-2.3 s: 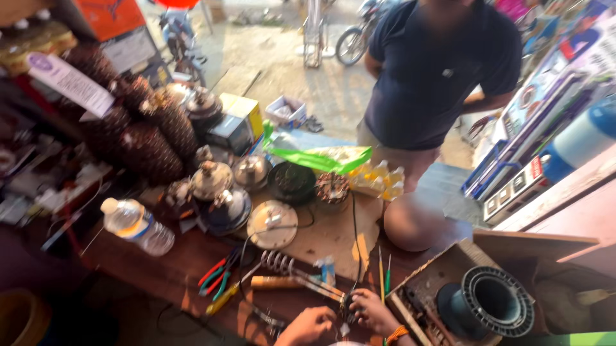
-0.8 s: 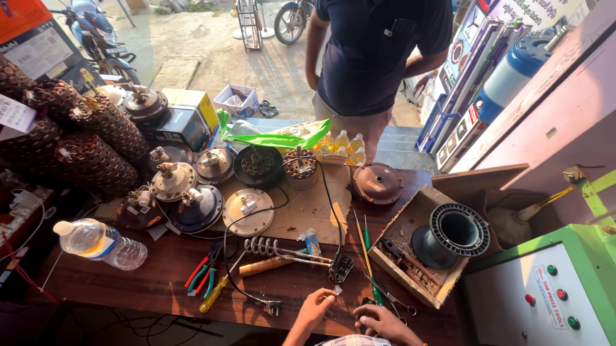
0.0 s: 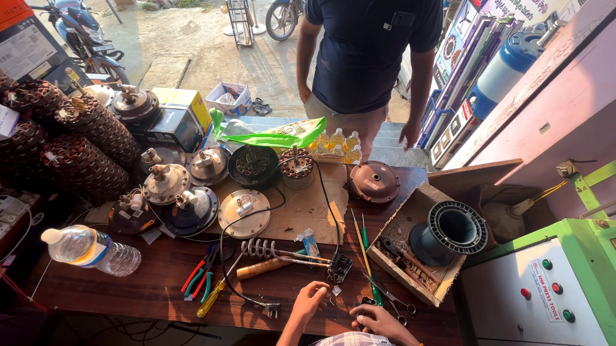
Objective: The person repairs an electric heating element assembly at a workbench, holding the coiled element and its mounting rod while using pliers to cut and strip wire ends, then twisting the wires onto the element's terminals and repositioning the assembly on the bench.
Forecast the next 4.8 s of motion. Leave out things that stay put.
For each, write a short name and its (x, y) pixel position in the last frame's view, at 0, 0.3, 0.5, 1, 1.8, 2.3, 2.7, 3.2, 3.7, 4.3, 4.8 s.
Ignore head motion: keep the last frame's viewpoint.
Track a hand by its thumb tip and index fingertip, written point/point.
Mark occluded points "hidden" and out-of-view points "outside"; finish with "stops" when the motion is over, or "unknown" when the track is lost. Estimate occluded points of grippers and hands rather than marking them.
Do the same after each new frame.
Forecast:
coiled immersion heating element with cord: (279, 254) (279, 254) (279, 254) (279, 254) (281, 253) (280, 252) (280, 256) (278, 258) (275, 231) (279, 221) (278, 214)
left hand: (329, 282)/(334, 281) (333, 279)/(337, 279) (332, 277)/(337, 277) (322, 264)/(327, 262) (326, 269)/(330, 267) (316, 260)/(319, 258) (315, 269)/(318, 268) (277, 260)/(283, 256) (279, 226)/(270, 212) (287, 217)/(279, 204) (290, 212)/(281, 199)
right hand: (351, 315)/(344, 312) (353, 312)/(346, 309) (355, 309)/(347, 306) (357, 278)/(349, 276) (339, 243)/(333, 248) (317, 252)/(314, 253) (312, 258)/(314, 263) (317, 265)/(316, 268) (337, 252)/(330, 255) (343, 247)/(339, 250) (346, 253)/(342, 252)

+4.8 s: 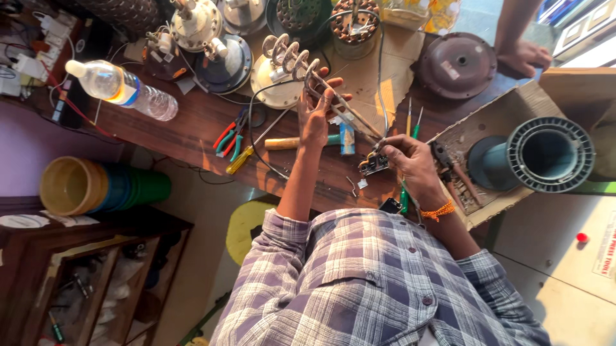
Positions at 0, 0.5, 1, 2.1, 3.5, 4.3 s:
coiled immersion heating element with cord: (320, 85) (311, 94) (311, 100) (301, 103) (301, 108) (301, 110)
left hand: (332, 85)/(325, 65) (318, 89)/(308, 69) (317, 96)/(308, 77) (306, 98)/(295, 82) (306, 107)/(298, 92) (305, 108)/(298, 94)
right hand: (387, 148)/(383, 147) (399, 144)/(393, 145) (393, 151)/(391, 149) (371, 146)/(370, 137) (402, 133)/(395, 124) (387, 135)/(387, 133)

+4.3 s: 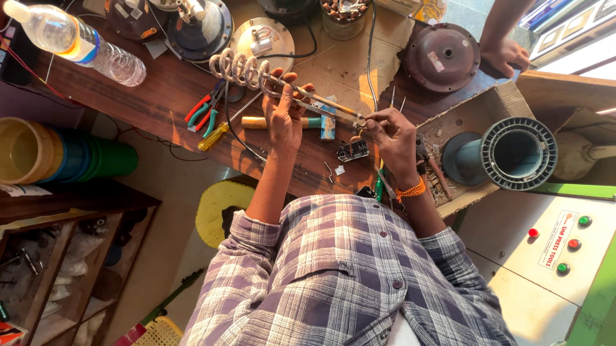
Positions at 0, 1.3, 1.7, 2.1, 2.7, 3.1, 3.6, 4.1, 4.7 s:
right hand: (368, 122)/(368, 120) (371, 134)/(366, 125) (380, 124)/(384, 126) (385, 127)/(384, 114) (372, 132)/(368, 125) (374, 137)/(376, 131) (390, 128)/(392, 133) (387, 126)/(379, 124) (378, 134)/(385, 125)

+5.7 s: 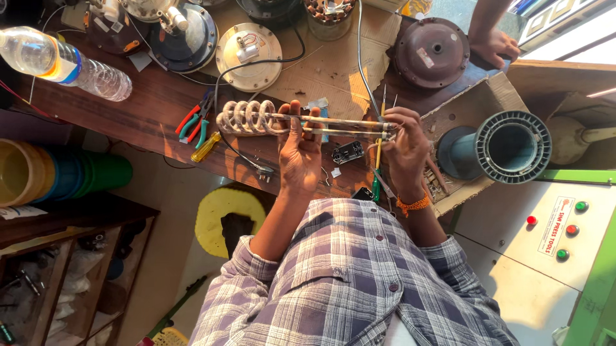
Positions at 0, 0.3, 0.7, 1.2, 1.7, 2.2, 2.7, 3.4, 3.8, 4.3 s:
coiled immersion heating element with cord: (294, 122) (312, 133) (354, 124) (328, 153) (328, 162) (328, 167) (331, 174) stops
small green screwdriver: (395, 102) (395, 102) (395, 102) (395, 102) (395, 102) (376, 116) (352, 158) (352, 158) (335, 158) (340, 157)
left hand: (292, 123)/(287, 107) (312, 134)/(306, 118) (352, 161)/(362, 160) (333, 124)/(332, 107) (323, 131)/(319, 113) (323, 139)/(320, 127) (325, 159)/(322, 144) (321, 163)/(322, 151) (319, 161)/(321, 150) (323, 157)/(325, 146)
right hand: (384, 142)/(387, 114) (375, 133)/(369, 119) (365, 101)/(369, 99) (328, 142)/(329, 129) (379, 102)/(386, 98) (378, 92)/(382, 73) (338, 168)/(336, 148) (341, 174)/(339, 156) (339, 170)/(335, 157) (343, 167)/(341, 152)

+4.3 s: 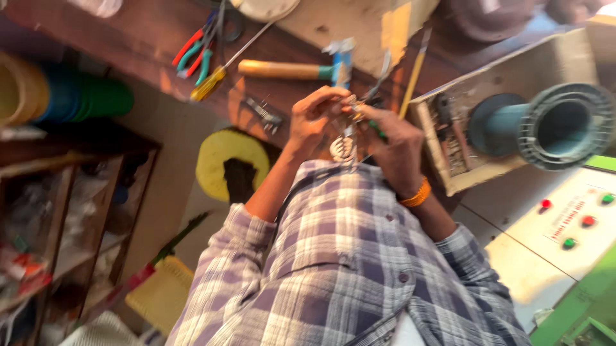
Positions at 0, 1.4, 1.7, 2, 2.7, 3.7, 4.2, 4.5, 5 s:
small green screwdriver: (373, 126) (375, 121) (357, 110) (359, 108) (349, 111) (356, 117) (362, 119) (363, 118) (367, 115)
left hand: (340, 109)/(344, 97) (336, 96)/(338, 81) (338, 97)/(340, 86) (344, 93)/(350, 85) (346, 100)/(352, 91) stops
right hand: (362, 125)/(362, 107) (361, 120)/(363, 106) (365, 112)/(361, 104) (371, 110)/(367, 100) stops

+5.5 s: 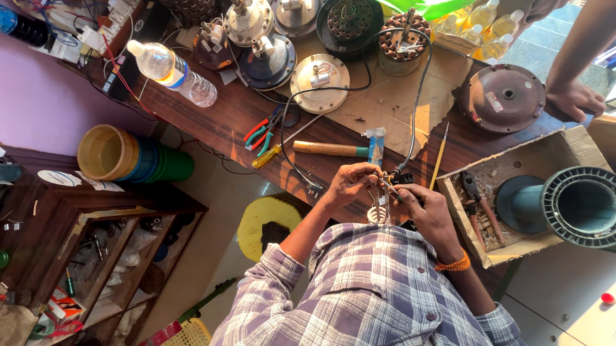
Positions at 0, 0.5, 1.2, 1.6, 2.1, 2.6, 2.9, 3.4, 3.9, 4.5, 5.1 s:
coiled immersion heating element with cord: (380, 200) (380, 199) (385, 196) (381, 200) (382, 200) (380, 200) (379, 202) (378, 203) (382, 202) (386, 196) (329, 176)
small green screwdriver: (394, 189) (394, 190) (398, 179) (391, 187) (493, 184) (471, 192) (486, 189) (471, 180) (421, 182) (447, 197) (420, 207)
left hand: (376, 178)/(383, 174) (377, 179)/(383, 175) (383, 172)/(388, 164) (371, 182)/(383, 174) (377, 177)/(382, 166) (370, 176)/(371, 169) (368, 180)/(367, 176) (367, 184)/(372, 182) (376, 188)/(378, 177) (387, 172)/(391, 159) (402, 176)/(407, 169)
right hand: (401, 192)/(394, 188) (399, 191)/(391, 188) (401, 181)/(401, 172) (394, 193)/(390, 189) (492, 190)/(491, 179) (470, 196)/(468, 186) (483, 193)/(481, 185) (469, 186)/(468, 184) (400, 179)/(401, 174) (424, 187)/(425, 183) (409, 200)/(409, 195)

